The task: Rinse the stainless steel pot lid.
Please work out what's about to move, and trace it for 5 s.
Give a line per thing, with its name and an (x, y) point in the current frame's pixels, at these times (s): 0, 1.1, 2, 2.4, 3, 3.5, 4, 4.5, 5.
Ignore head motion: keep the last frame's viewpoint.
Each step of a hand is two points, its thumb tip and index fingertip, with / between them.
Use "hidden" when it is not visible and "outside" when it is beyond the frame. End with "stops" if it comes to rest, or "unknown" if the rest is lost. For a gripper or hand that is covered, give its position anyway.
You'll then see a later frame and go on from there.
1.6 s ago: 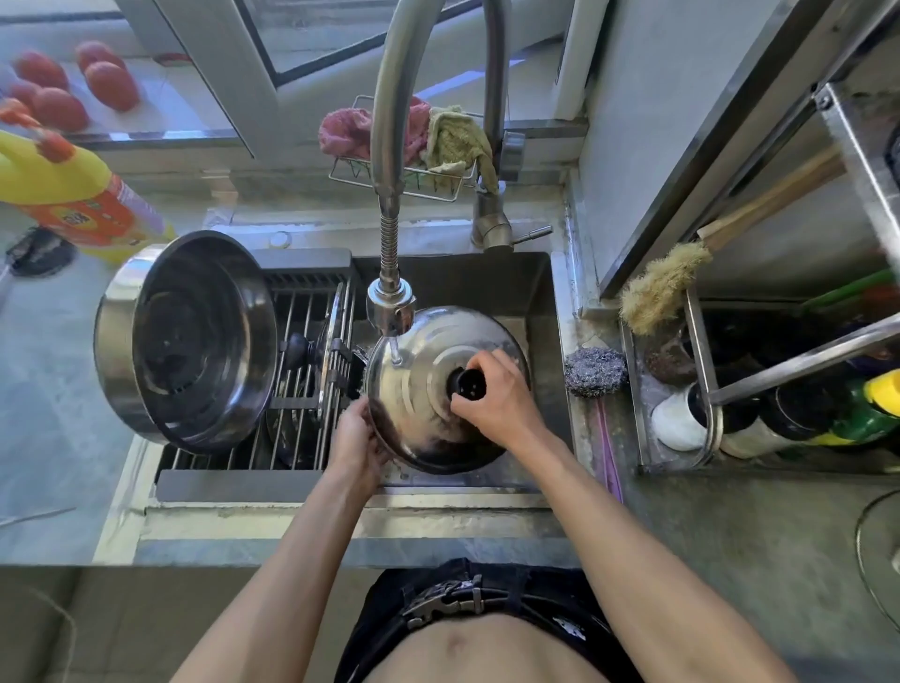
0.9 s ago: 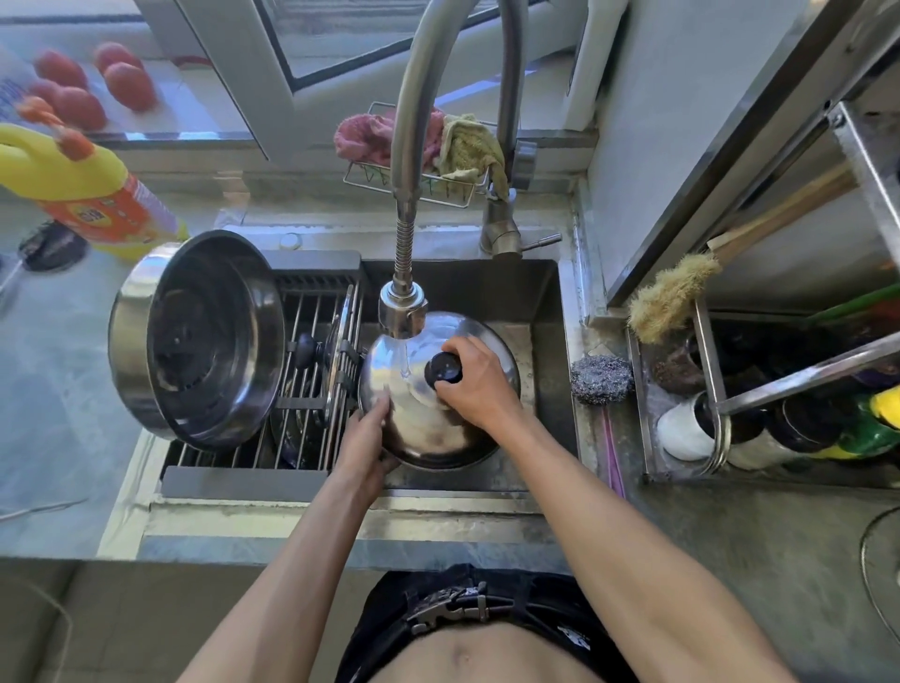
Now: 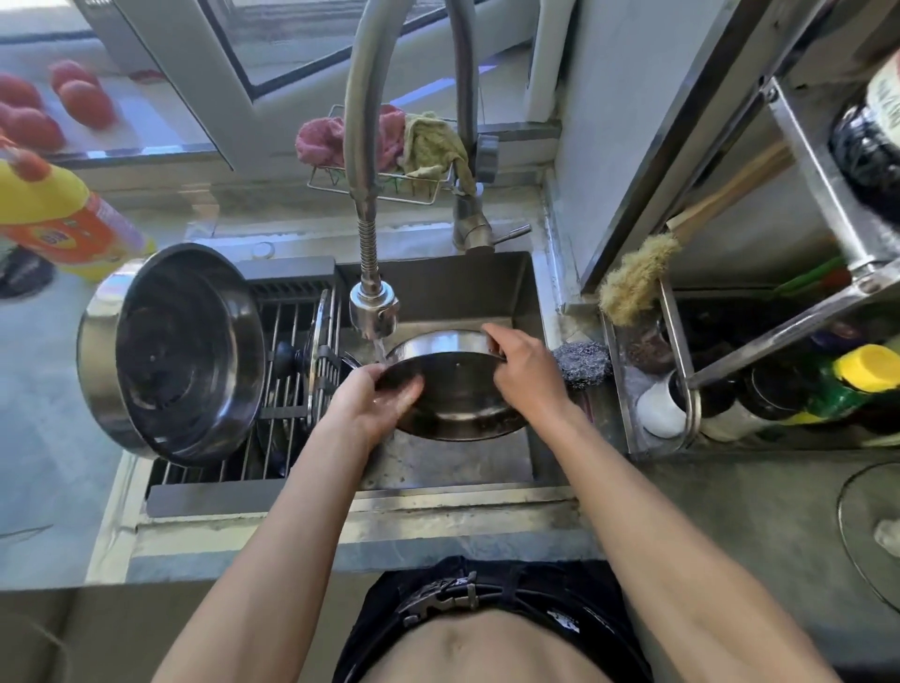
deep stainless steel pot lid with black knob: (453, 384) (433, 352) (422, 362) (441, 391) (429, 398) (421, 348) (426, 334) (439, 385) (431, 345)
left hand: (393, 368)/(407, 371) (399, 426)/(408, 410) (372, 418)/(356, 364) (390, 423)/(391, 402) (373, 406)/(381, 398) (374, 421)/(380, 390) (377, 383)/(372, 359) (382, 409)/(390, 390) (384, 406)/(377, 387)
right hand: (511, 364)/(486, 329) (490, 341)/(489, 321) (495, 377)/(488, 367) (509, 368)/(507, 374) (502, 389)/(498, 403) (495, 373)/(498, 338) (490, 375)/(489, 365) (505, 385)/(500, 382) (506, 367)/(518, 323)

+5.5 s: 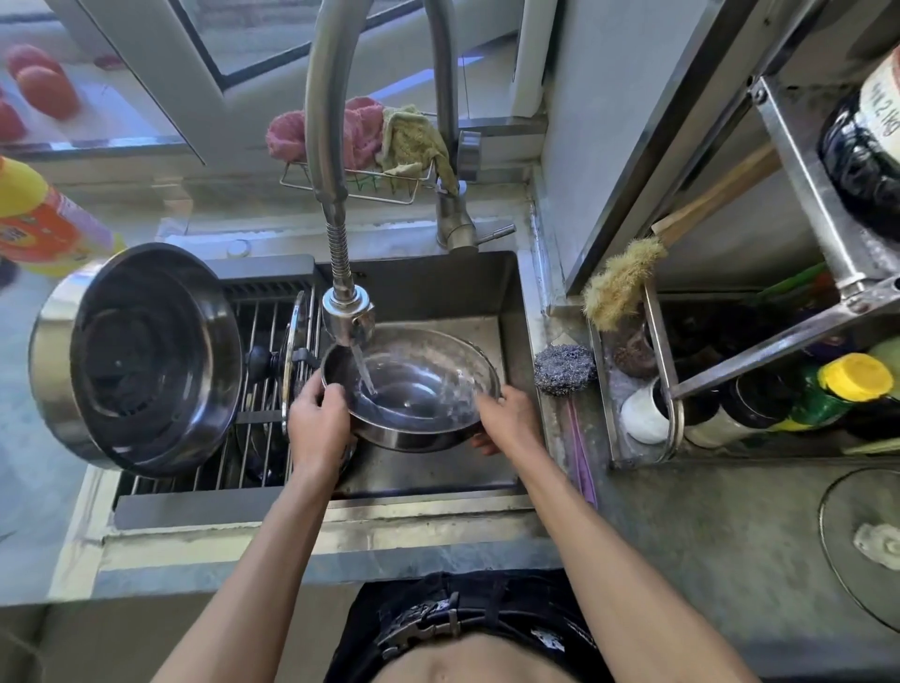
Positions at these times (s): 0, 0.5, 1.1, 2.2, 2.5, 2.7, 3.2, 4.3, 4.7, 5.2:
deep stainless steel pot lid with black knob: (411, 387) (411, 358) (414, 383) (409, 356) (403, 353) (401, 359) (396, 364) (435, 387) (409, 392) (329, 479)
left hand: (335, 394)/(354, 376) (375, 429)/(366, 418) (335, 392)/(343, 394) (368, 420)/(364, 393) (375, 434)/(364, 400) (361, 435)/(358, 400) (348, 390)/(338, 360) (384, 398)/(378, 371) (349, 435)/(350, 397) (215, 490)/(234, 482)
right hand: (479, 395)/(476, 400) (485, 364)/(491, 313) (477, 389)/(480, 390) (478, 388)/(472, 367) (476, 387)/(485, 362) (476, 376)/(484, 365) (452, 266)/(475, 250) (503, 353)/(508, 337) (484, 386)/(491, 345) (452, 468)/(433, 466)

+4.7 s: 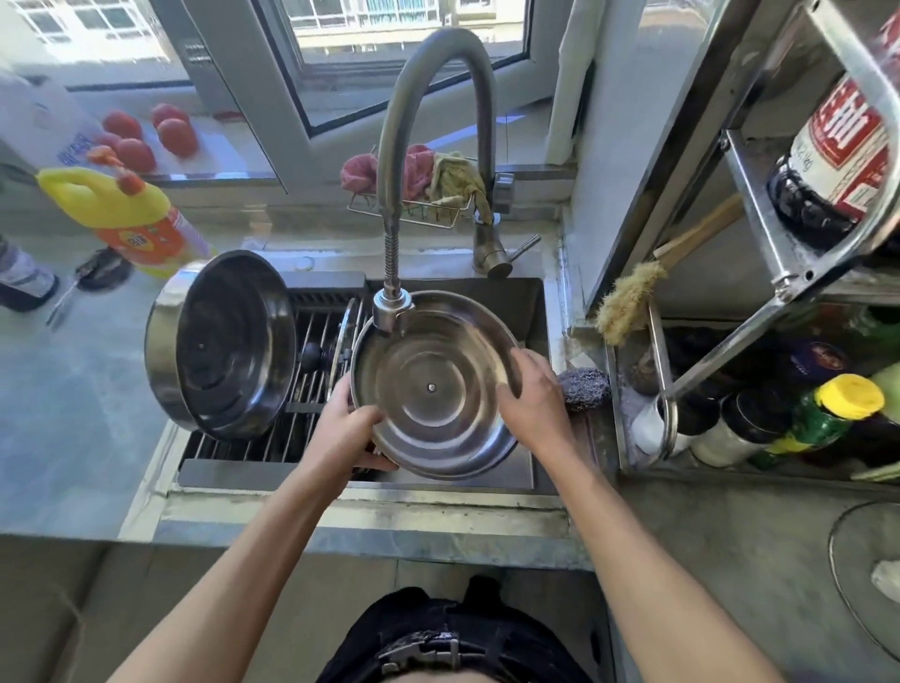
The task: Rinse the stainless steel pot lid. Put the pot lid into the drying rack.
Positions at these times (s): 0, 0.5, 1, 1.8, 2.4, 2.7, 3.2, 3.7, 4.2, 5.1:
deep stainless steel pot lid with black knob: (436, 384) (372, 435) (238, 369) (210, 291) (259, 287) (282, 317) (293, 358) (322, 349) (305, 351) (278, 354)
left hand: (382, 414)/(386, 381) (274, 435)/(288, 432) (85, 391)/(75, 298) (151, 217)/(171, 161) (229, 221)/(232, 173) (277, 263)/(280, 225) (257, 309)/(251, 271) (326, 304)/(307, 274) (285, 324)/(281, 317) (264, 374)/(221, 315)
right hand: (502, 386)/(512, 352) (468, 449)/(452, 445) (337, 432)/(323, 432) (324, 349)/(324, 357) (328, 338)/(333, 348) (333, 341)/(336, 349) (329, 342)/(336, 361) (340, 328)/(325, 331) (384, 368)/(378, 370) (358, 380)/(353, 384)

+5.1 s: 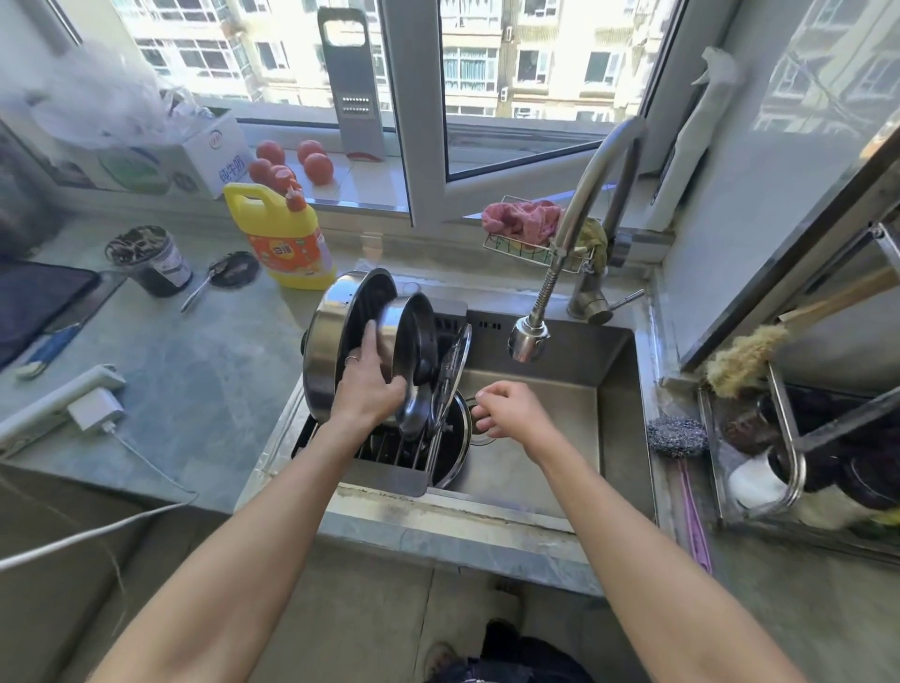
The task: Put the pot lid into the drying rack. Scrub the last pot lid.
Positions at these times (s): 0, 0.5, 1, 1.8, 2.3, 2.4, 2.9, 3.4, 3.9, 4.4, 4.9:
deep stainless steel pot lid with black knob: (406, 363) (404, 349) (394, 353) (376, 361) stops
shallow wide-rimmed steel pot lid: (432, 441) (432, 441) (432, 441) (432, 441) (432, 441) (432, 441) (441, 431) (431, 429) (516, 423) (600, 404) (577, 435)
steel wool scrubber with purple handle: (676, 437) (676, 437) (676, 437) (676, 437) (676, 437) (676, 437) (676, 437) (676, 437) (676, 437) (675, 437) (636, 425)
left hand: (401, 378)/(371, 321) (377, 329)/(382, 282) (381, 338)/(371, 290) (448, 427)/(456, 420) (480, 452)/(465, 446) (474, 456)/(455, 446) (474, 471)/(453, 431) (480, 446)/(489, 425) (543, 417)/(547, 418) (546, 399)/(554, 404) (511, 466)/(522, 452)
right hand: (482, 396)/(476, 399) (470, 387)/(464, 394) (464, 381)/(459, 385) (523, 424)/(516, 430) (557, 462)/(554, 459) (559, 460)/(556, 456) (560, 445)/(560, 443) (551, 440)/(548, 440) (591, 446)/(586, 442) (684, 482)/(686, 467) (647, 468)/(646, 460)

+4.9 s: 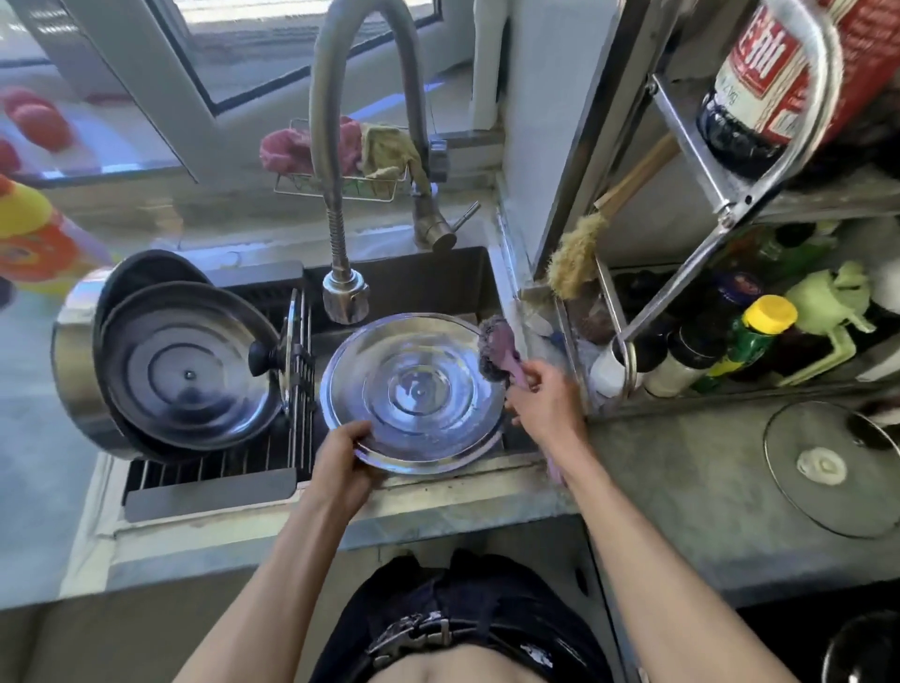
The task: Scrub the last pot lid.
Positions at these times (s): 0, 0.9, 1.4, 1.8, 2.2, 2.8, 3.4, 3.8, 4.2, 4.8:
shallow wide-rimmed steel pot lid: (413, 393) (365, 434) (379, 426) (382, 435) (380, 445) (383, 439) (381, 448) (388, 451) (388, 458) (401, 450)
steel wool scrubber with purple handle: (496, 349) (394, 426) (457, 445) (411, 487) (473, 435) (430, 372) (441, 357) (461, 357) (403, 459) (389, 455)
left hand: (378, 434)/(385, 416) (378, 475)/(374, 455) (372, 468)/(367, 452) (373, 474)/(366, 457) (377, 476)/(365, 458) (381, 479)/(373, 461) (384, 480)/(377, 465) (385, 479)/(378, 464) (358, 448)/(387, 449) (353, 452)/(381, 450)
right hand: (510, 393)/(508, 384) (409, 445)/(399, 432) (469, 466)/(463, 455) (443, 509)/(435, 505) (495, 463)/(488, 451) (443, 389)/(447, 385) (457, 380)/(447, 367) (473, 380)/(475, 370) (425, 479)/(409, 458) (411, 472)/(398, 462)

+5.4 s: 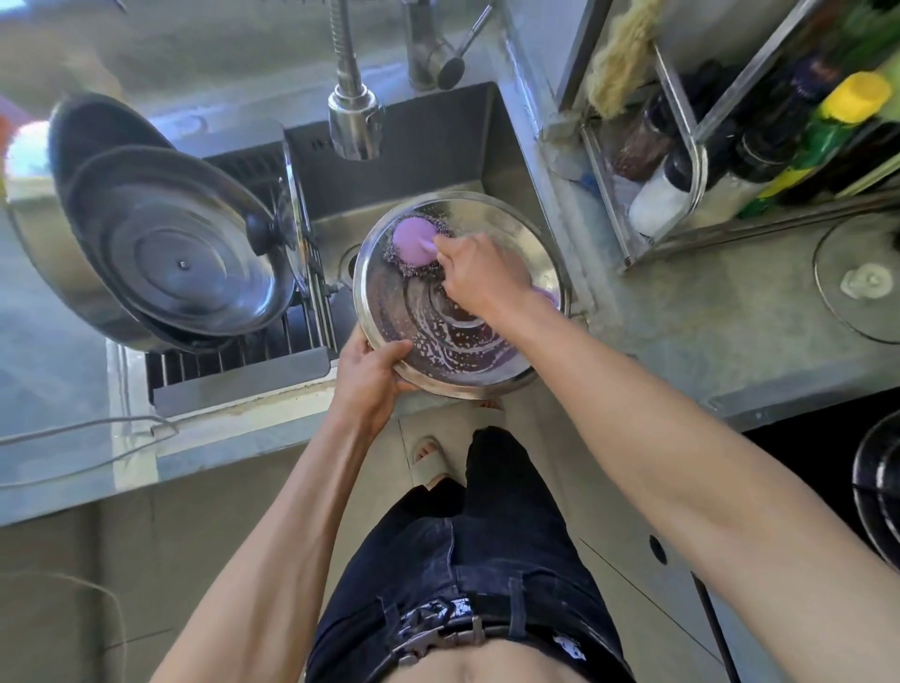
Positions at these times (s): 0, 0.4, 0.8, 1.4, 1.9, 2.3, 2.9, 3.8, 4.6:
shallow wide-rimmed steel pot lid: (460, 294) (465, 299) (449, 279) (456, 265) (450, 252) (443, 236) (470, 251) (490, 267) (496, 222)
steel wool scrubber with purple handle: (416, 241) (433, 209) (449, 329) (414, 283) (463, 311) (500, 247) (529, 218) (516, 216) (487, 280)
left hand: (409, 351)/(404, 319) (412, 355)/(406, 323) (401, 342)/(391, 307) (409, 333)/(407, 295) (416, 313)/(411, 284) (415, 313)/(402, 278) (425, 325)/(418, 285) (439, 340)/(437, 303) (453, 290)/(451, 248)
right hand: (442, 248)/(440, 250) (462, 222)/(453, 212) (489, 345)/(472, 335) (445, 293)/(429, 290) (487, 319)/(472, 313) (524, 263)/(518, 266) (546, 230)/(548, 239) (543, 237)/(528, 231) (510, 289)/(508, 291)

